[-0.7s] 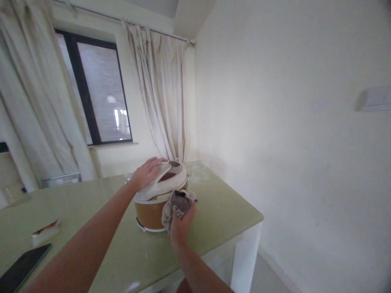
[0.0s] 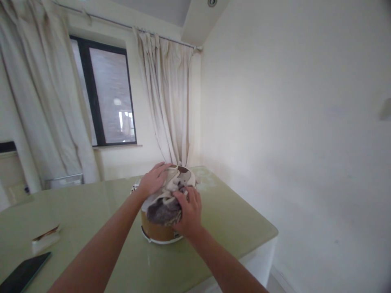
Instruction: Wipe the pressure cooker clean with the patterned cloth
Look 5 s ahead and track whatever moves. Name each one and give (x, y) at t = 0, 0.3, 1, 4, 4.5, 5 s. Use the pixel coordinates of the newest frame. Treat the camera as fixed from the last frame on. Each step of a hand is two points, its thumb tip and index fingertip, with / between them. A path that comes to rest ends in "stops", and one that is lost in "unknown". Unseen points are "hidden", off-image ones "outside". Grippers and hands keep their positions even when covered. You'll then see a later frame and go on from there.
patterned grey and white cloth: (167, 203) (179, 176) hidden (201, 210) (199, 199) (197, 188)
right hand: (171, 206)/(175, 190) (178, 181)/(183, 171) unknown

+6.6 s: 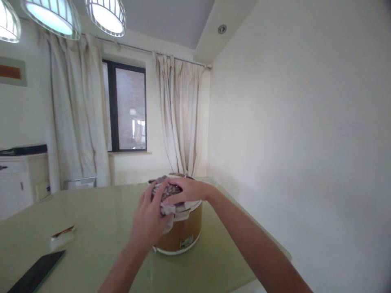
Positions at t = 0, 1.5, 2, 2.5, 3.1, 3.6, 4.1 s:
patterned grey and white cloth: (166, 194) (147, 237) (172, 203) (163, 193) (147, 180) (168, 176) (170, 182)
left hand: (167, 206)/(165, 179) (167, 230)/(163, 215) (169, 202)/(173, 190) (163, 173)/(159, 172) (148, 181)/(149, 172) (174, 178)/(166, 181) (178, 190)/(167, 185)
right hand: (162, 205)/(159, 191) (168, 175)/(172, 174) unknown

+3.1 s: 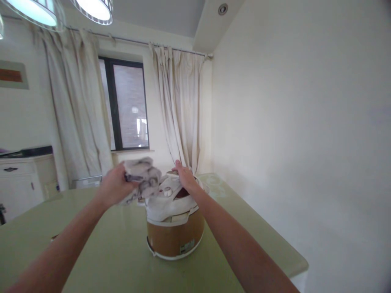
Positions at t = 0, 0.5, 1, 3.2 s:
patterned grey and white cloth: (141, 179) (165, 174) (166, 180) (168, 177)
left hand: (141, 180)/(143, 171) (171, 176)/(164, 179) (175, 190)/(164, 184) (170, 177)/(169, 171)

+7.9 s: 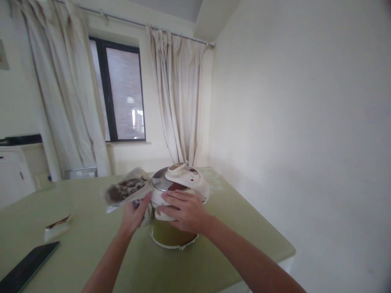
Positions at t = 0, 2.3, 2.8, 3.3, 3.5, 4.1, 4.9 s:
patterned grey and white cloth: hidden (159, 177) (162, 172) (188, 189) (173, 182) (163, 168) (162, 173)
right hand: (166, 219)/(161, 210) (183, 168)/(184, 176) (185, 167)/(184, 172) unknown

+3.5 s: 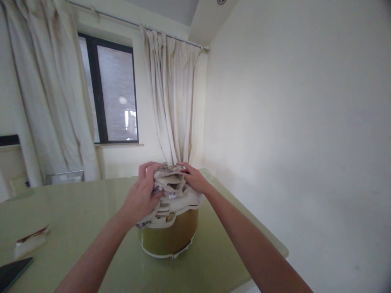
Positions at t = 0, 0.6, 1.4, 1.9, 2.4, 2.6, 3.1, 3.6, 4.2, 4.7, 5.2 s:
patterned grey and white cloth: (165, 186) (155, 171) (154, 176) (146, 178) (149, 182) (158, 170) (161, 164) (143, 170) (112, 226) (132, 200) (154, 168)
gold pressure cooker with white lid: (169, 212) (169, 212) (169, 212) (169, 212) (169, 212) (169, 212) (169, 212) (158, 212) (159, 213) (162, 218) (162, 218)
left hand: (157, 190)/(163, 170) (152, 174)/(155, 170) (148, 177)/(151, 174) (151, 178)/(148, 180) (149, 181)/(148, 181) (159, 173)/(157, 170) (162, 169)/(160, 171) (149, 170)/(144, 173) (120, 217)/(124, 215) (134, 196)/(132, 198) (153, 171)/(152, 168)
right hand: (180, 174)/(176, 165) (181, 175)/(173, 166) (181, 174)/(173, 166) (183, 167)/(173, 166) (177, 166)/(173, 170) (177, 167)/(173, 170) (176, 168)/(170, 168) (174, 166)/(170, 162) (162, 218)/(160, 216) (180, 223)/(177, 200) (178, 168)/(180, 171)

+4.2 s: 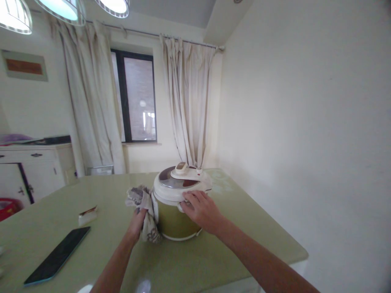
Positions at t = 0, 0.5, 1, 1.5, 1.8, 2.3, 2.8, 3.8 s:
patterned grey and white cloth: (144, 210) (160, 190) (175, 164) (164, 183) (159, 201) (147, 215) (182, 206) (202, 241)
left hand: (150, 204)/(152, 203) (162, 186)/(159, 189) (174, 168)/(173, 165) (164, 186)/(165, 183) (162, 201)/(158, 193) (150, 208)/(154, 211) (188, 218)/(189, 200) (198, 241)/(205, 226)
right hand: (184, 206)/(183, 205) (202, 210)/(198, 191) (196, 166)/(198, 168) (195, 166)/(197, 169) (194, 167)/(197, 170) (194, 167)/(197, 169) (193, 167)/(197, 169) (214, 221)/(212, 200)

